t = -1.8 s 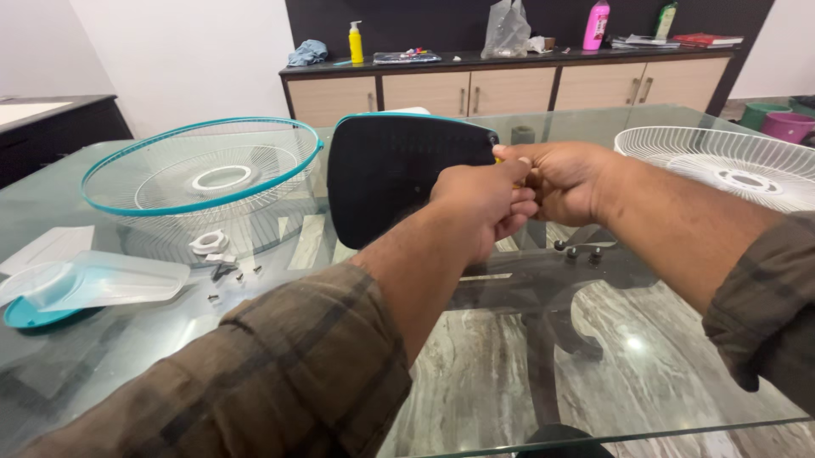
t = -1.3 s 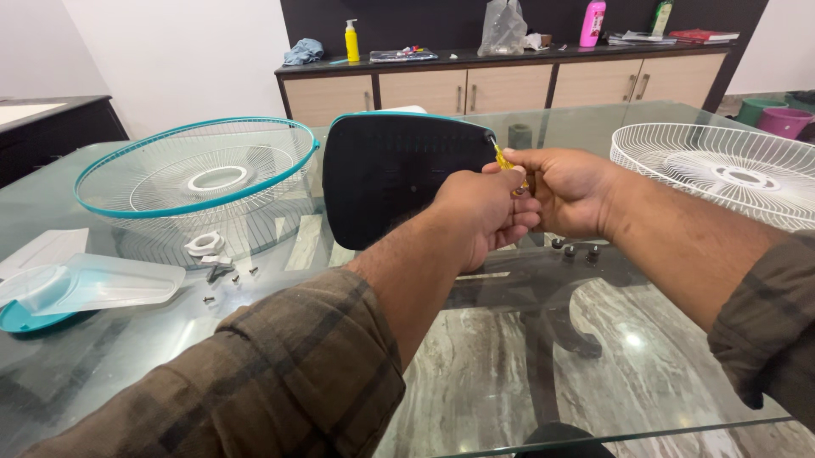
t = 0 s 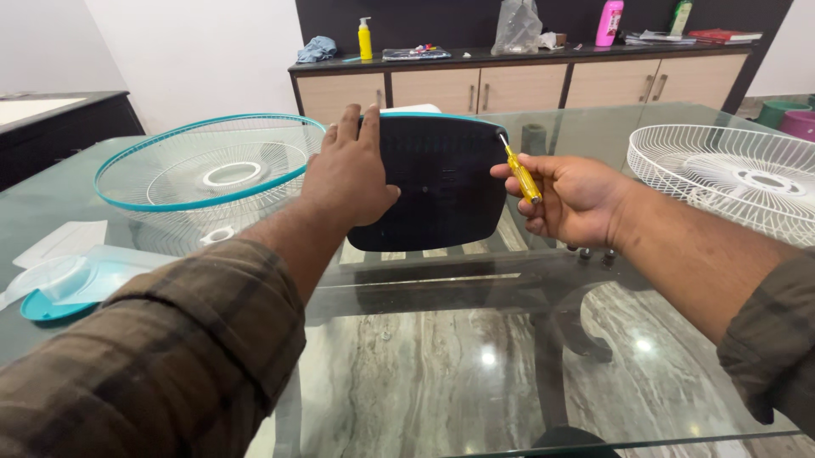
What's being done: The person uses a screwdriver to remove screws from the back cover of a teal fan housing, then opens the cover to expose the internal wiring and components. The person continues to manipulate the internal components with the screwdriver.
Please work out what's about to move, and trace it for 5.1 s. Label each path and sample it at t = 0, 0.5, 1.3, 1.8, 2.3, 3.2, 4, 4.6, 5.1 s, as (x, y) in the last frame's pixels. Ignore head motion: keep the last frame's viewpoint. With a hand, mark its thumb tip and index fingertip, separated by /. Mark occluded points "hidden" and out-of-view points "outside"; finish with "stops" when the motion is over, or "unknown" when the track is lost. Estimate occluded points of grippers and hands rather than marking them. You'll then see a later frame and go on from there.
yellow screwdriver: (521, 173) (528, 168) (525, 170) (527, 165) (524, 169) (533, 164) (530, 154) (535, 158) (534, 141)
right hand: (522, 156)/(497, 172) (528, 154)/(502, 165) (529, 153)/(507, 171) (532, 150)/(511, 167) (531, 156)/(509, 171) (532, 151)/(519, 167) (529, 155)/(528, 165) (535, 148)/(527, 160) (531, 155)/(533, 141)

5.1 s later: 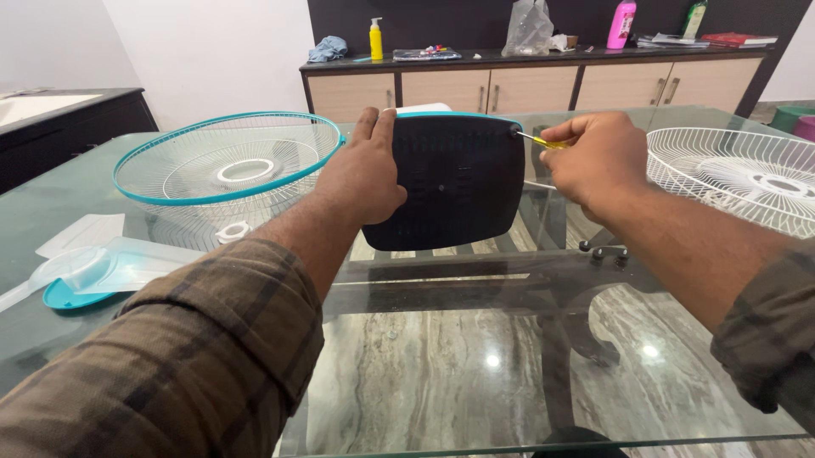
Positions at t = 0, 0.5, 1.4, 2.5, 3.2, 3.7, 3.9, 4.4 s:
yellow screwdriver: (546, 142) (540, 145) (537, 144) (544, 158) (549, 159) (550, 161) (554, 155) (544, 130)
right hand: (543, 156)/(545, 142) (549, 140)/(542, 155) (536, 146)/(533, 161) (547, 153)/(539, 166) (552, 148)/(539, 162) (549, 148)/(537, 164) (548, 142)/(542, 156) (549, 137)/(553, 126)

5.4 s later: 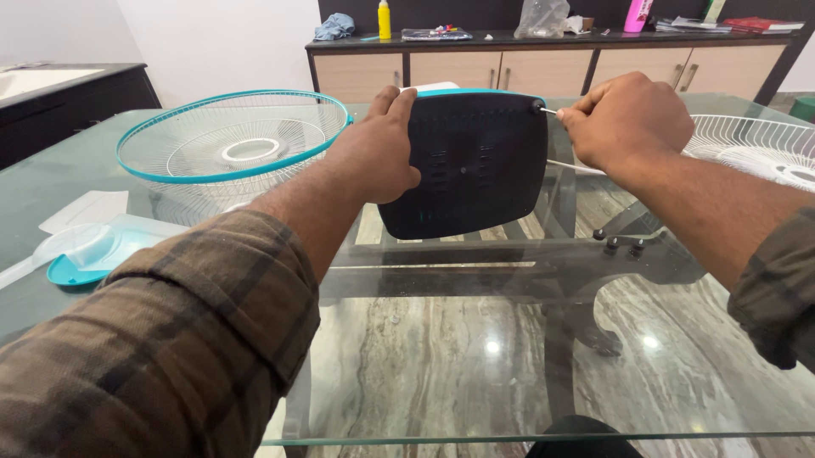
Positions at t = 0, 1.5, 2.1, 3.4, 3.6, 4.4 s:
yellow screwdriver: (555, 112) (596, 164) (579, 193) (512, 178) stops
black vented cover: (462, 167) (470, 170) (460, 170) (423, 173) stops
left hand: (409, 181)/(403, 87) (415, 179)/(342, 125) (388, 211)/(376, 202) (524, 214)/(497, 205) (527, 205)/(505, 204) (520, 200)/(513, 203)
right hand: (565, 115)/(575, 119) (561, 160)/(573, 161) (543, 190)/(556, 189) (505, 162)/(480, 177) (500, 156)/(478, 175) (525, 161)/(490, 179)

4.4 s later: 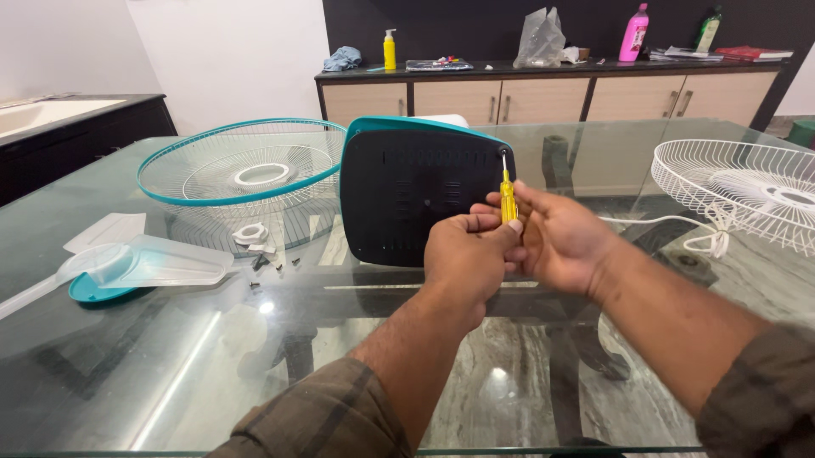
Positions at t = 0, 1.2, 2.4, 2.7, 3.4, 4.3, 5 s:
yellow screwdriver: (507, 195) (500, 186) (504, 176) (506, 184) (499, 171) (501, 178) (504, 180)
left hand: (516, 220)/(510, 223) (505, 205)/(488, 213) (509, 192)/(501, 221) (496, 189)/(514, 207) (485, 182)/(504, 207) (496, 174)/(506, 199) (499, 168)/(515, 196)
right hand: (521, 183)/(488, 199) (513, 179)/(489, 190) (506, 247)/(511, 197) (504, 247)/(504, 202) (501, 244)/(511, 190) stops

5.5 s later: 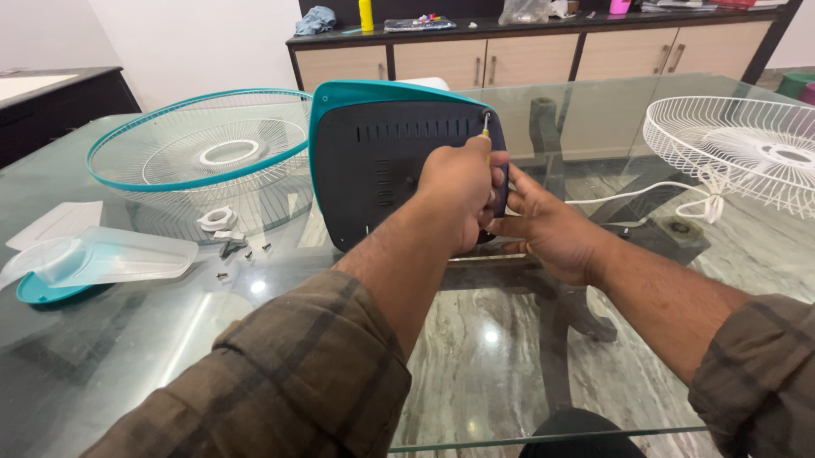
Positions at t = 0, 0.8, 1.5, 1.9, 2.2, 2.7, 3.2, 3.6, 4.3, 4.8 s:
yellow screwdriver: (485, 134) (413, 152) (296, 195) (299, 197) (303, 207) (289, 223) (303, 231) (309, 233) (332, 238) (334, 240)
black vented cover: (409, 178) (416, 178) (424, 179) (435, 179) (437, 199) (423, 275) (427, 275) (428, 276) (438, 284) (437, 288)
black rubber foot: hidden hidden hidden hidden hidden (630, 241) (630, 241) (632, 232) (561, 253) (491, 273)
left hand: (487, 135)/(504, 159) (448, 156)/(438, 187) (341, 222)/(321, 208) (352, 218)/(329, 205) (353, 228)/(338, 214) (320, 252)/(308, 235) (321, 249)/(315, 248) (334, 258)/(314, 257) (342, 265)/(326, 265) (346, 267)/(326, 265)
right hand: (485, 223)/(489, 160) (500, 157)/(508, 139) (507, 123)/(513, 117) (538, 140)/(528, 135) (548, 195)/(540, 180) (527, 338)/(535, 319) (536, 308)/(523, 290) (631, 226)/(652, 210) (541, 258)/(537, 246) (550, 259)/(556, 256)

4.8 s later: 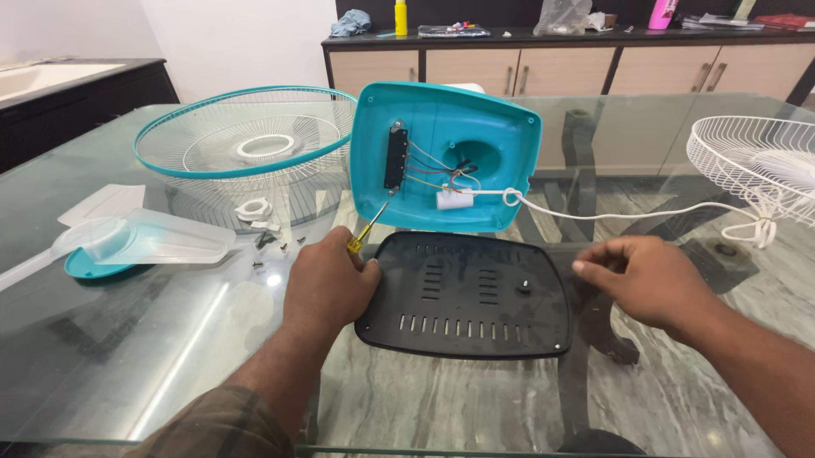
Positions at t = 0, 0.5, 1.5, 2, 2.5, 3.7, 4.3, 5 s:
black rubber foot: (639, 249) (639, 249) (639, 249) (639, 249) (640, 244) hidden (486, 289) (486, 289)
black rubber foot: (625, 240) (625, 240) (625, 240) (625, 240) (627, 238) hidden (486, 275) (486, 275)
black rubber foot: (525, 124) (525, 124) (564, 346) hidden hidden hidden (473, 285) (473, 285)
right hand: (578, 271)/(584, 268) (566, 269)/(565, 282) (556, 348)/(564, 293) (655, 254)/(657, 235) (648, 242)/(633, 227) (477, 297)/(470, 287) (575, 239)/(578, 230) (574, 265)/(565, 248)

